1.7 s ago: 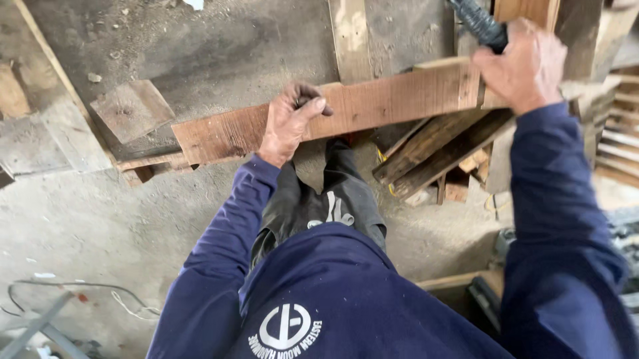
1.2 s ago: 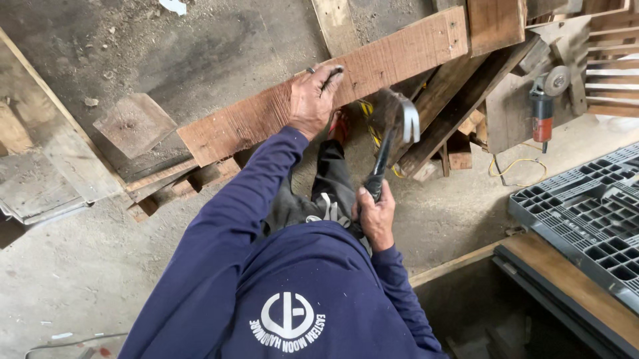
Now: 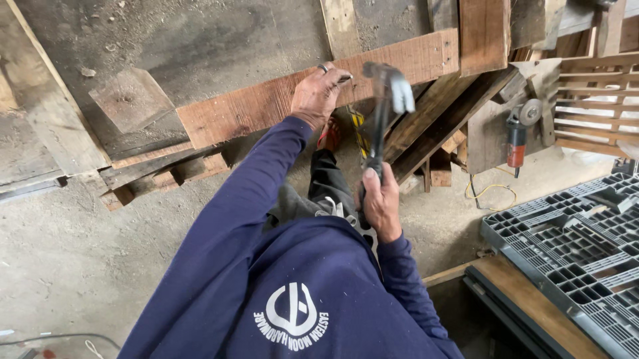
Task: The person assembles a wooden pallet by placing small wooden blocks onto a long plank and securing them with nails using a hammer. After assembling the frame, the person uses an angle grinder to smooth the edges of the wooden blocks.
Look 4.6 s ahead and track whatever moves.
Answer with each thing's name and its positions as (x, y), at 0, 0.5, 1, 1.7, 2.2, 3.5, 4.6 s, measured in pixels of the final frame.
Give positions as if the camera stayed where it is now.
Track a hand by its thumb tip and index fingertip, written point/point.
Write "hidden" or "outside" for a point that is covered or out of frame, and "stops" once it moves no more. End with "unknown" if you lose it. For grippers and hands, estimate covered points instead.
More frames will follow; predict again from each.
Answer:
claw hammer with black grip: (379, 130) (373, 138) (433, 171) (387, 134) (360, 128) (365, 140) (404, 191)
left hand: (342, 81)/(345, 73) (318, 55)/(314, 43) (321, 48)/(317, 46) (318, 51)/(313, 49) (296, 48)/(301, 48) (320, 94)/(321, 86) (294, 52)/(281, 84)
right hand: (370, 170)/(365, 171) (372, 174)/(366, 172) (391, 176)/(392, 167) (377, 171)/(376, 174) (353, 161)/(350, 166) (354, 178)/(356, 180) (379, 178)/(378, 172)

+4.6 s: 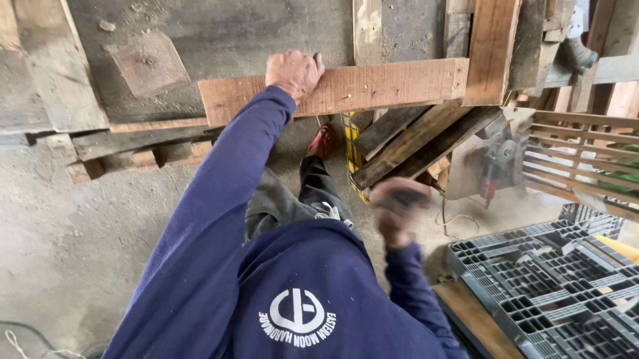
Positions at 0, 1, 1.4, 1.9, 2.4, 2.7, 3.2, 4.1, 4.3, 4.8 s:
claw hammer with black grip: (404, 197) (419, 155) (364, 142) outside (386, 8) stops
long reddish wooden plank: (334, 90) (333, 93) (329, 98) (322, 102) (322, 102) (323, 104) (332, 104) (348, 83) stops
square wooden block: (150, 65) (150, 65) (150, 65) (150, 65) (150, 65) (166, 89) (222, 123) (216, 105) stops
left hand: (317, 53)/(298, 79) (318, 55)/(301, 82) (315, 59)/(298, 81) (176, 121)/(176, 111) (158, 123)/(89, 71) (168, 125)/(122, 73) (222, 148)/(203, 95) (212, 113)/(205, 105) (215, 115)/(200, 99) (210, 126)/(216, 102)
right hand: (384, 182)/(381, 177) (381, 182)/(378, 179) (370, 168)/(369, 170) (409, 28)/(429, 16) (294, 140)/(294, 151) (262, 128)/(254, 133) (273, 129)/(268, 132) (286, 115)/(267, 113) (282, 113)/(262, 112) (279, 113)/(258, 114)

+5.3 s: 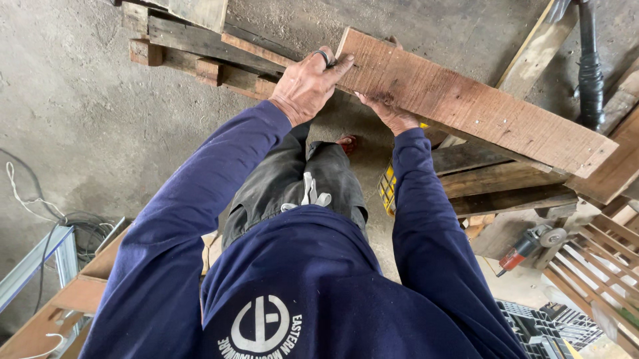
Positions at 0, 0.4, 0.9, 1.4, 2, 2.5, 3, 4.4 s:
claw hammer with black grip: (588, 52) (588, 52) (588, 52) (588, 52) (588, 52) (588, 52) (615, 54) (415, 165)
long reddish wooden plank: (472, 106) (473, 106) (471, 104) (465, 110) (468, 112) (475, 124) (475, 124) (489, 125)
square wooden block: (336, 57) (334, 58) (334, 56) hidden hidden (369, 57) stops
left hand: (334, 83)/(354, 54) (341, 71)/(340, 43) (338, 69)/(339, 42) (331, 84)/(358, 28) (333, 95)/(361, 25) (316, 64)/(323, 54) (494, 96)/(489, 90) (409, 84)/(409, 74)
right hand: (383, 95)/(365, 80) (409, 82)/(379, 72) (368, 105)/(370, 76) (363, 104)/(367, 82) (367, 101)/(361, 86) (368, 151)/(383, 129) (593, 96)/(627, 77) (385, 202)/(385, 200)

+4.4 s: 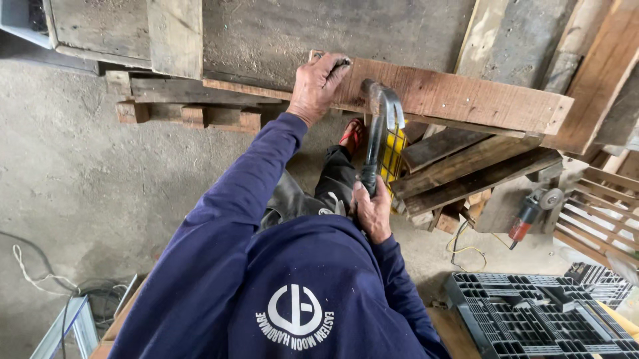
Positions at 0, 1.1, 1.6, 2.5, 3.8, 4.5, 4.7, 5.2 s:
claw hammer with black grip: (376, 142) (394, 143) (366, 128) (451, 123) (432, 122) (369, 126) (366, 127) (361, 136)
long reddish wooden plank: (439, 97) (437, 94) (435, 89) (423, 84) (428, 83) (433, 87) stops
left hand: (347, 68)/(345, 61) (343, 75)/(343, 71) (333, 57)/(338, 58) (298, 31)/(296, 32) (295, 36)/(287, 34) (298, 71)/(296, 69) (314, 76)/(304, 65) (322, 89)/(322, 79)
right hand: (359, 182)/(359, 181) (366, 181)/(362, 175) (361, 168)/(356, 174) (418, 186)/(405, 164) (387, 160)/(388, 147) (365, 163)/(360, 170) (366, 170)/(364, 174) (361, 175)/(362, 180)

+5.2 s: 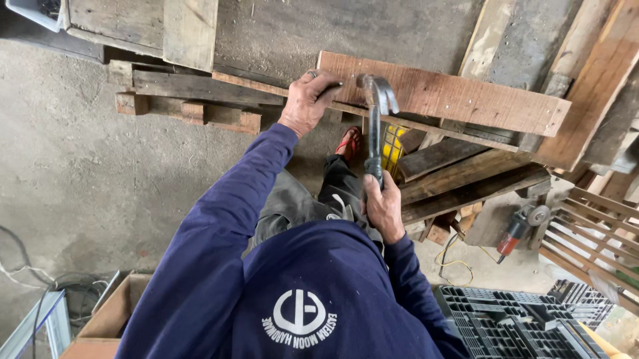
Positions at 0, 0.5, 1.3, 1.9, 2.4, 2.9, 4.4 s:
claw hammer with black grip: (374, 135) (390, 144) (397, 134) (372, 130) (367, 134) (362, 133) outside
long reddish wooden plank: (441, 96) (438, 93) (426, 83) (430, 89) (433, 88) (441, 85) (477, 47)
left hand: (338, 88)/(338, 79) (334, 100)/(320, 46) (322, 94)/(319, 31) (322, 84)/(321, 28) (322, 95)/(321, 31) (324, 96)/(323, 31) (567, 90)/(569, 55)
right hand: (368, 175)/(367, 180) (372, 189)/(366, 185) (385, 171)/(373, 175) (374, 174)/(370, 179) (363, 166)/(358, 173) (363, 167)/(362, 167) outside

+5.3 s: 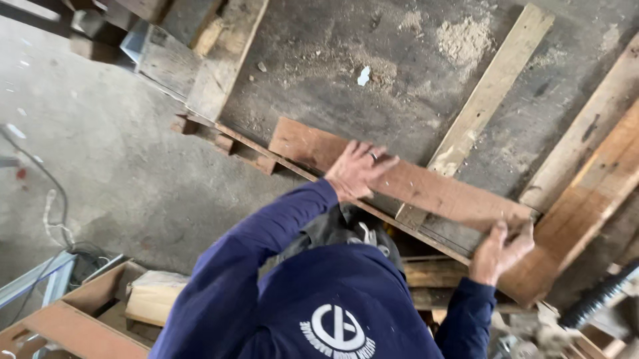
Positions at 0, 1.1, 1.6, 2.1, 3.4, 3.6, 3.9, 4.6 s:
long reddish wooden plank: (399, 179) (387, 202) (403, 214) (405, 198) (374, 190) (382, 191) (399, 160) (367, 106)
square wooden block: hidden hidden hidden hidden (310, 132) (315, 132) (300, 130) (268, 123)
square wooden block: hidden (377, 178) (374, 183) (380, 168) (374, 173) (379, 171) (406, 144) (365, 123)
square wooden block: hidden (477, 200) (469, 219) (473, 202) (470, 203) (474, 200) (497, 165) (438, 118)
small white scrap: (364, 76) (450, 81) hidden hidden hidden hidden hidden hidden
left hand: (368, 198)/(393, 158) (447, 117)/(454, 70) (529, 64)/(552, 47) (546, 27)/(563, 2) (460, 96)/(488, 98) unknown
right hand: (502, 226)/(529, 221) (495, 223)/(505, 222) (486, 241)/(493, 245) (492, 222)/(500, 226) (485, 223)/(495, 227) (487, 223)/(497, 225) (504, 190)/(522, 191) (471, 103)/(484, 104)

